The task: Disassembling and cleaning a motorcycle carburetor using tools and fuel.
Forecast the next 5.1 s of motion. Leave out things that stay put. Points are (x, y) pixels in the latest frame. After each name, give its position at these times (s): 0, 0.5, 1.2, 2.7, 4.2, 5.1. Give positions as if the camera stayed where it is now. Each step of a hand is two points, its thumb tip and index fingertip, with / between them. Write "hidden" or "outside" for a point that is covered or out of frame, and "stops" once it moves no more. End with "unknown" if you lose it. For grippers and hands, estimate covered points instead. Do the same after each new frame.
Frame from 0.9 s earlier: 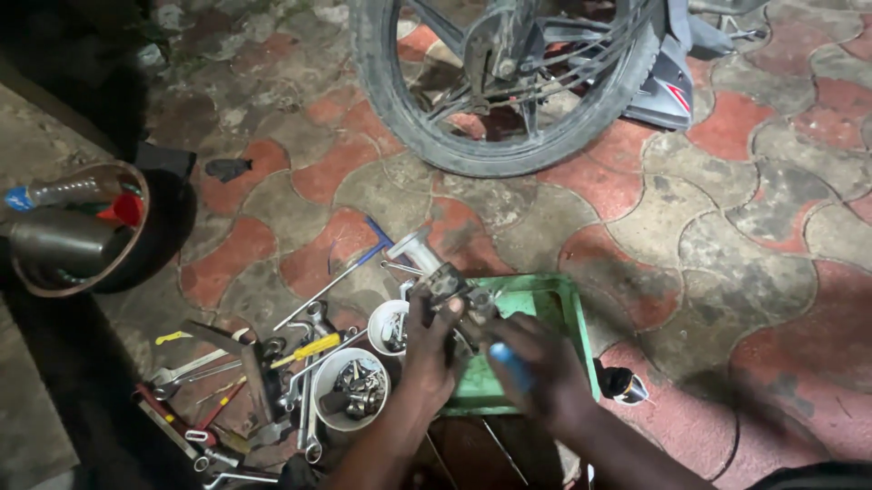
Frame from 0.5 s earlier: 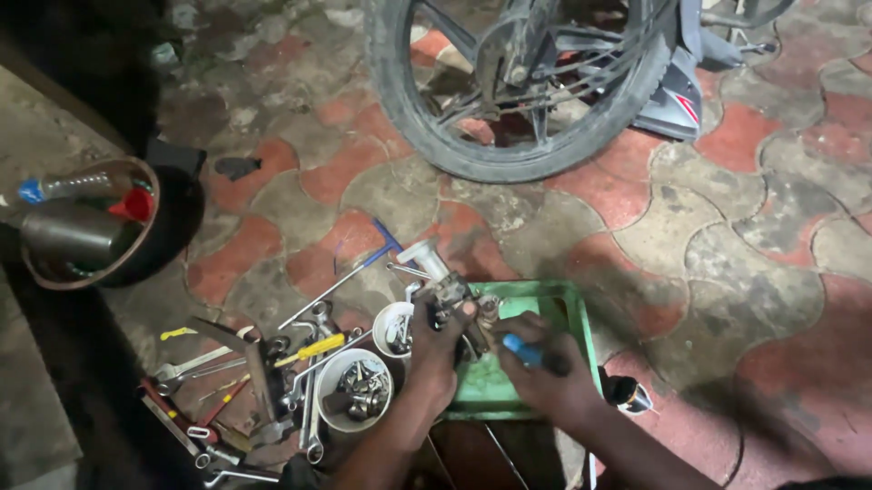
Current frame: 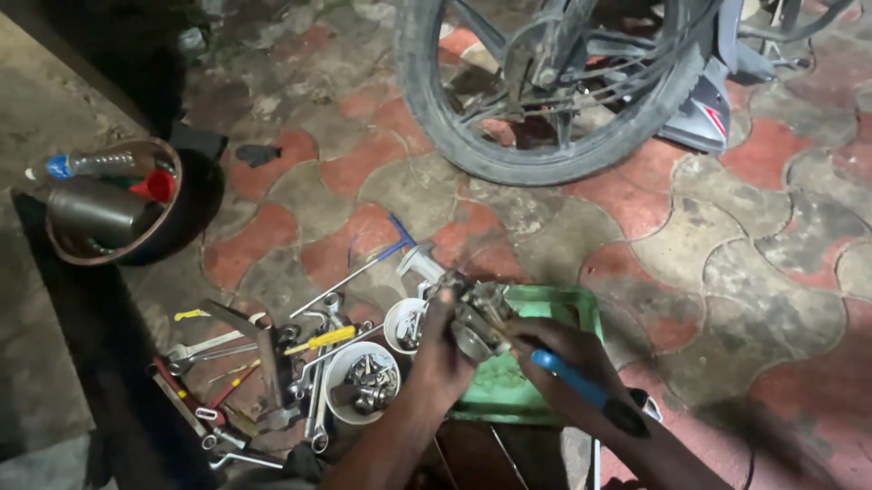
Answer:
metal carburetor body: (463, 308) (441, 298) (440, 294) (443, 306) (469, 318) (498, 334)
blue-handled brush: (559, 370) (537, 393) (523, 380) (532, 362) (653, 322) (540, 332)
left hand: (456, 294)/(467, 275) (455, 290)/(450, 285) (473, 303)/(462, 298) (454, 294)/(451, 289) (464, 291)/(479, 295) (506, 320)/(507, 330)
right hand: (521, 349)/(516, 327) (521, 382)/(506, 352) (510, 367)/(496, 339) (525, 366)/(510, 339) (586, 326)/(588, 302) (531, 356)/(515, 343)

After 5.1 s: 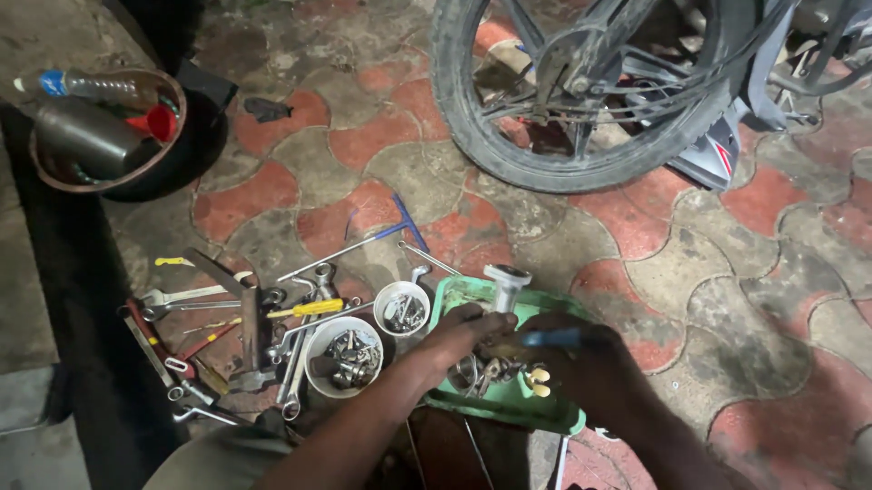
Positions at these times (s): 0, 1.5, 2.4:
metal carburetor body: (497, 335) (459, 320) (487, 330)
left hand: (509, 322)/(505, 332) (471, 283)/(481, 301) (495, 318)/(495, 321)
right hand: (532, 361)/(518, 346) (554, 353)/(555, 322) (531, 361)/(523, 339)

